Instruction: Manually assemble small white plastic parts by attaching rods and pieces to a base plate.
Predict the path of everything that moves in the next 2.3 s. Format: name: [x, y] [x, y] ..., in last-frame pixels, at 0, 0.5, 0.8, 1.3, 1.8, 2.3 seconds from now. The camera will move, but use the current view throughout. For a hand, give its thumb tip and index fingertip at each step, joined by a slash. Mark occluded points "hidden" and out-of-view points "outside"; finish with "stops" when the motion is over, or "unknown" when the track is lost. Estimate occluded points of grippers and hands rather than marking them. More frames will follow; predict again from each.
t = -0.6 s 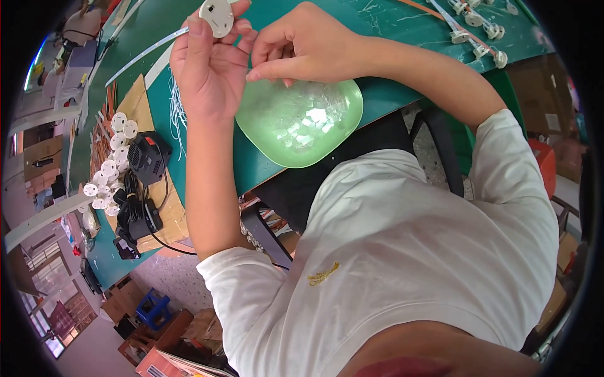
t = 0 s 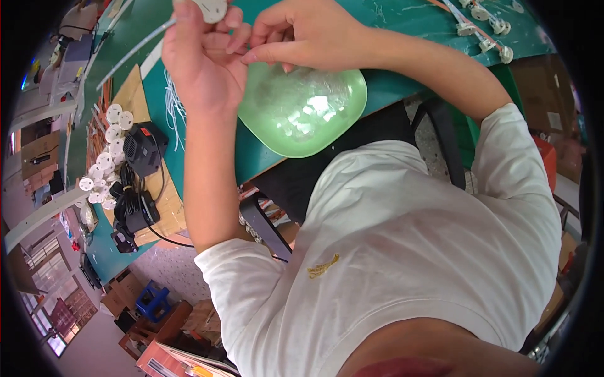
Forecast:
left hand: [153, 24]/outside [178, 2]/outside outside outside outside outside
right hand: [259, 59]/[265, 52] [319, 104]/[302, 93] [339, 103]/[305, 91] [296, 105]/[285, 98] [296, 101]/[283, 97] [296, 106]/[284, 93]

